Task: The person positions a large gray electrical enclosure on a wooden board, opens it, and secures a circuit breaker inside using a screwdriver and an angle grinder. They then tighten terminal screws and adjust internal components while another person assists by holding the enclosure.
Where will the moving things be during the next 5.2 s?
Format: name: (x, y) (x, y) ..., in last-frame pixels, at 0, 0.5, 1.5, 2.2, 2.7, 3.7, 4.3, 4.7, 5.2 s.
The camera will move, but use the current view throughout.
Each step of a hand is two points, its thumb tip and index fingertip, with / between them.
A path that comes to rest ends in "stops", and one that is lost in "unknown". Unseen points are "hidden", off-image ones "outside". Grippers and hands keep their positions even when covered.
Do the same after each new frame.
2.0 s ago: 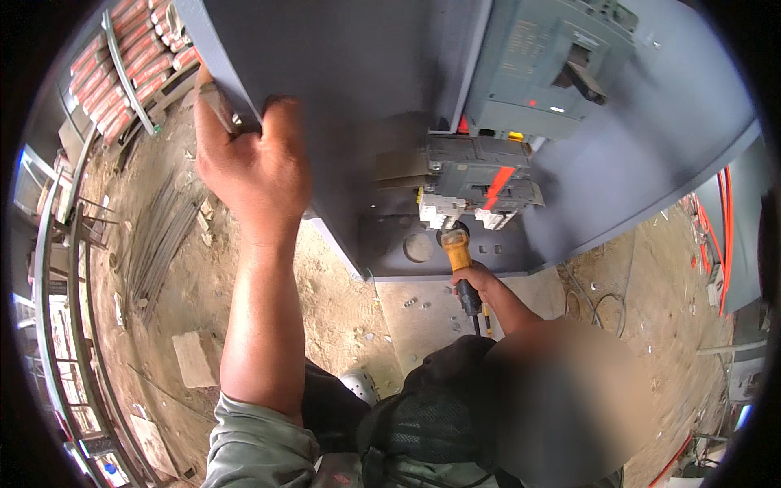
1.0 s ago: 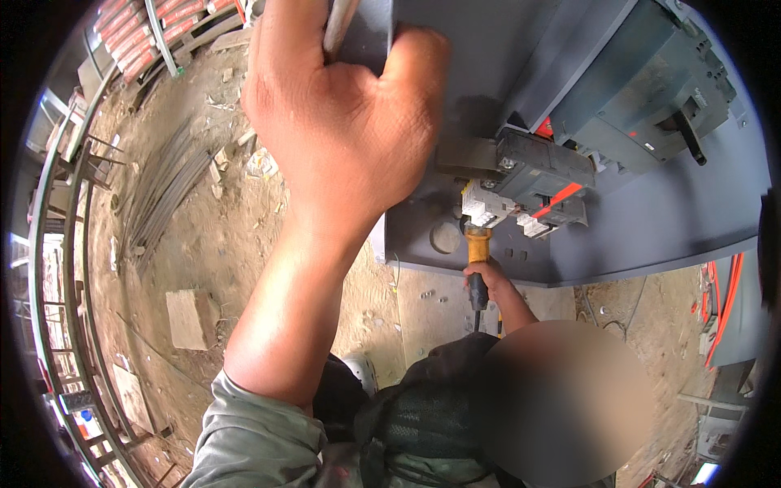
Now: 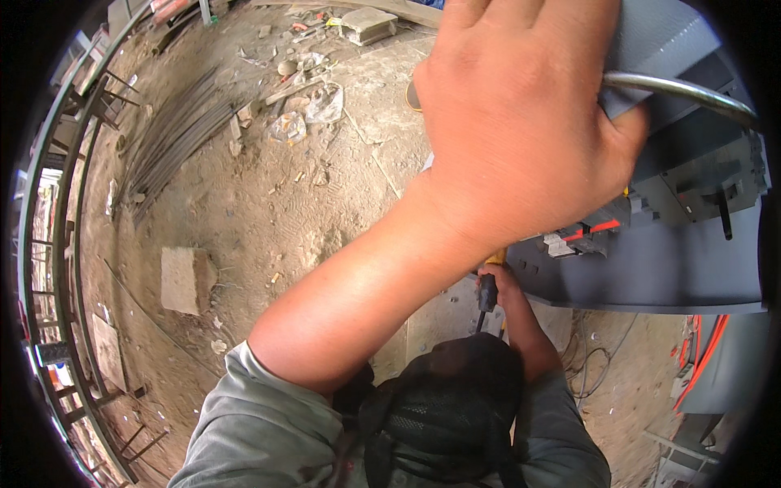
yellow angle grinder: (494, 259) (489, 254) (485, 249) (475, 250) (466, 251) (462, 279) (467, 280) (476, 249) (509, 266)
screwdriver with yellow and black handle: (628, 81) (615, 83) (600, 91) (596, 92) (583, 98) (594, 100) (596, 100) (588, 91) (514, 27)
right hand: (481, 270)/(484, 268) (475, 267)/(476, 266) (470, 265)/(472, 264) (462, 262)/(463, 263) (454, 264)/(456, 260) (455, 261)/(456, 260) (461, 262)/(461, 263) (462, 265)/(462, 265) (493, 281)/(490, 283)

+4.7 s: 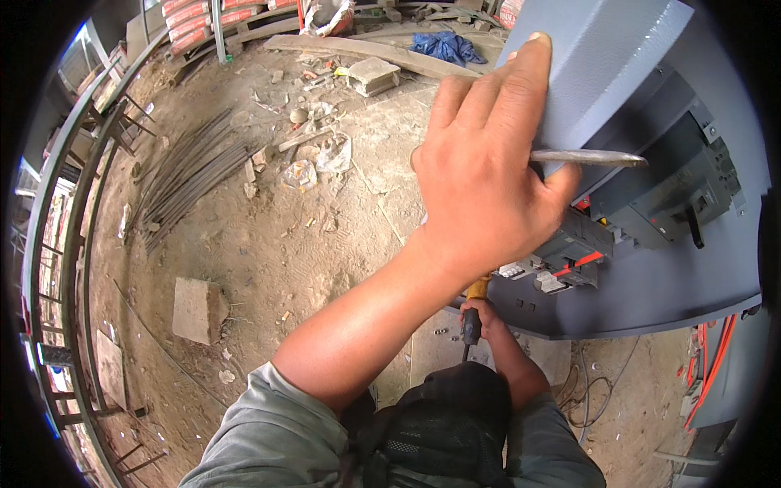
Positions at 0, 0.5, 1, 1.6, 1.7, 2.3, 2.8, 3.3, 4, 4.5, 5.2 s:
yellow angle grinder: (477, 289) (521, 306) (558, 321) (549, 312) (546, 309) (552, 306) (562, 315) (567, 311) (605, 424) (686, 423) (695, 432)
screwdriver with yellow and black handle: (547, 155) (488, 110) (465, 99) (464, 104) (456, 102) (462, 110) (449, 116) (425, 108) (530, 365) (597, 450) (606, 426)
left hand: (545, 153)/(534, 47) (523, 139)/(507, 52) (520, 118)/(512, 74) (516, 122)/(508, 58) (511, 121)/(504, 62) (521, 118)/(507, 75) (500, 122)/(492, 74) (492, 115)/(463, 61) (532, 377)/(537, 361) (597, 444)/(627, 422) (608, 445)/(620, 419)
right hand: (464, 305)/(465, 305) (494, 319)/(492, 320) (530, 325)/(528, 328) (518, 317)/(517, 319) (516, 315)/(515, 317) (525, 311)/(522, 314) (527, 316)/(523, 318) (535, 312)/(531, 314) (561, 443)/(562, 426) (644, 413)/(638, 408) (647, 425)/(650, 407)

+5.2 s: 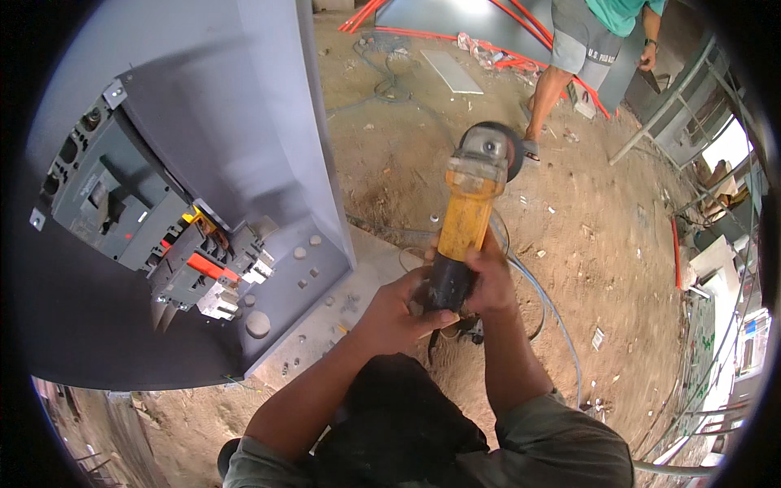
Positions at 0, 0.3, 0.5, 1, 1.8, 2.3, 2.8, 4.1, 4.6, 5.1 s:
yellow angle grinder: (466, 222) (482, 250) (510, 292) (509, 305) (518, 311) (492, 326) stops
screwdriver with yellow and black handle: (421, 305) (364, 307) (251, 336) (231, 386) (235, 379) (226, 388) (143, 442) hidden hidden hidden
left hand: (449, 316)/(439, 273) (393, 305)/(390, 278) (288, 339)/(289, 319) (249, 388)/(242, 378) (246, 381)/(241, 369) (239, 396)/(232, 384) (153, 423)/(150, 410) unknown
right hand: (459, 252)/(450, 224) (469, 275)/(470, 259) (497, 307)/(509, 296) (497, 314)/(515, 312) (517, 315)/(524, 318) (331, 365)/(328, 353) (321, 320)/(319, 316) (365, 56)/(343, 60) (237, 192)/(237, 187) (261, 191)/(257, 190)

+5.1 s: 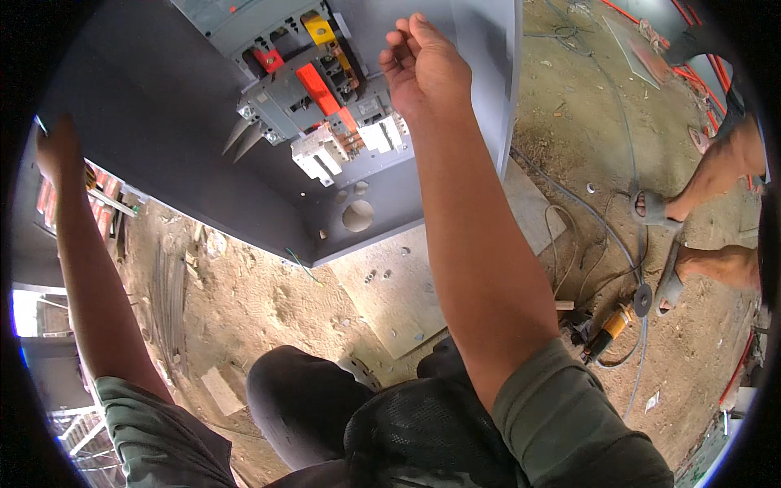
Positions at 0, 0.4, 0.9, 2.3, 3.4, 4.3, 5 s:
screwdriver with yellow and black handle: hidden hidden (56, 117) hidden hidden (90, 107) hidden
right hand: (415, 21)/(410, 22) (421, 26)/(412, 26) (418, 39)/(413, 42) (366, 111)/(365, 112) (348, 186)/(353, 183) (384, 125)/(399, 98) (390, 132)/(403, 97)

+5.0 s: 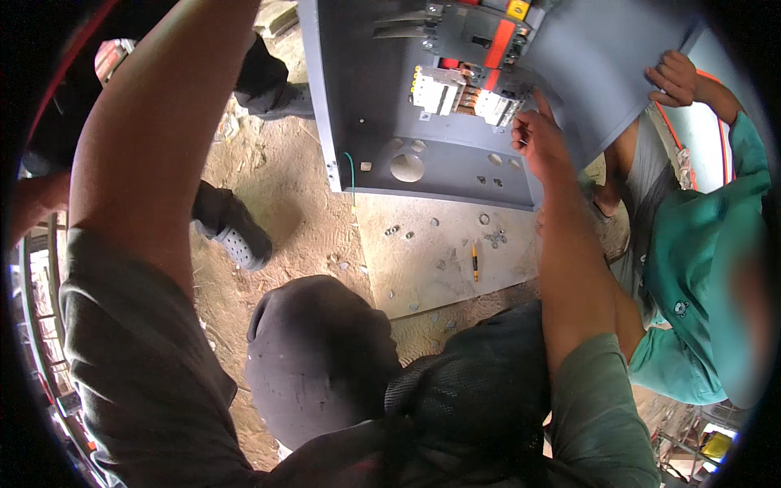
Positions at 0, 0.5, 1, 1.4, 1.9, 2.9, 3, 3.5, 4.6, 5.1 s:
small metal screw: hidden hidden hidden hidden hidden hidden hidden (492, 105) (486, 36) outside
right hand: (520, 115)/(533, 94) (489, 110)/(499, 90) (525, 110)/(522, 112) (519, 111)/(544, 104) (502, 106)/(510, 94) (518, 110)/(521, 97) (495, 101)/(497, 89) (500, 88)/(498, 81) (491, 45)/(489, 32) (524, 11)/outside

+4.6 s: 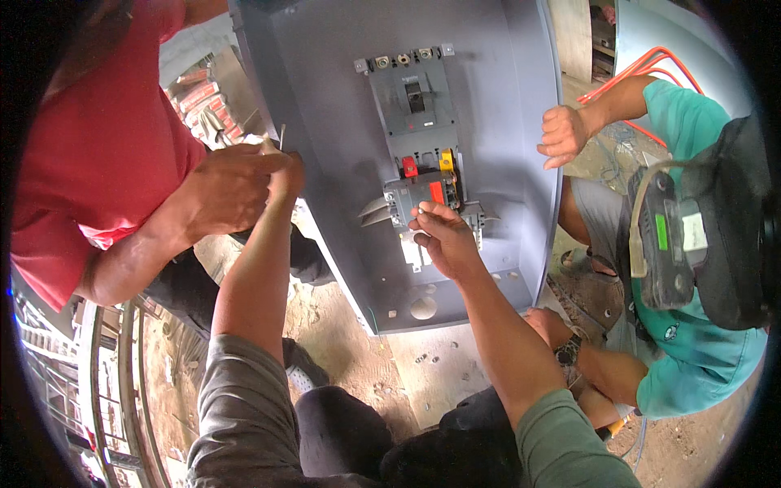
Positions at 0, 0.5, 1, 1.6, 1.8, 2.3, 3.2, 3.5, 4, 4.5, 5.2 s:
screwdriver with yellow and black handle: (282, 142) (287, 141) (291, 144) (291, 145) (291, 145) (289, 145) (301, 189) (338, 258) (357, 309) (348, 309) (286, 331)
small metal screw: (420, 211) (402, 200) (402, 208) (405, 210) (405, 207) (405, 199) (402, 256) (379, 263) (371, 283) hidden hidden
left hand: (268, 153)/(257, 151) (281, 146)/(286, 153) (297, 157)/(280, 148) (297, 156)/(279, 146) (298, 157)/(279, 147) (296, 158)/(278, 147) (314, 189)/(299, 179) (376, 256)/(375, 259) (370, 275)/(374, 279) (373, 285)/(373, 296) (303, 311)/(304, 318)
right hand: (424, 218)/(422, 205) (412, 204)/(405, 199) (413, 214)/(405, 209) (417, 215)/(408, 210) (416, 215)/(407, 207) (415, 213)/(409, 200) (401, 258)/(399, 253) (380, 267)/(379, 261) (375, 285)/(378, 277) (442, 273)/(445, 272) (439, 267)/(441, 266)

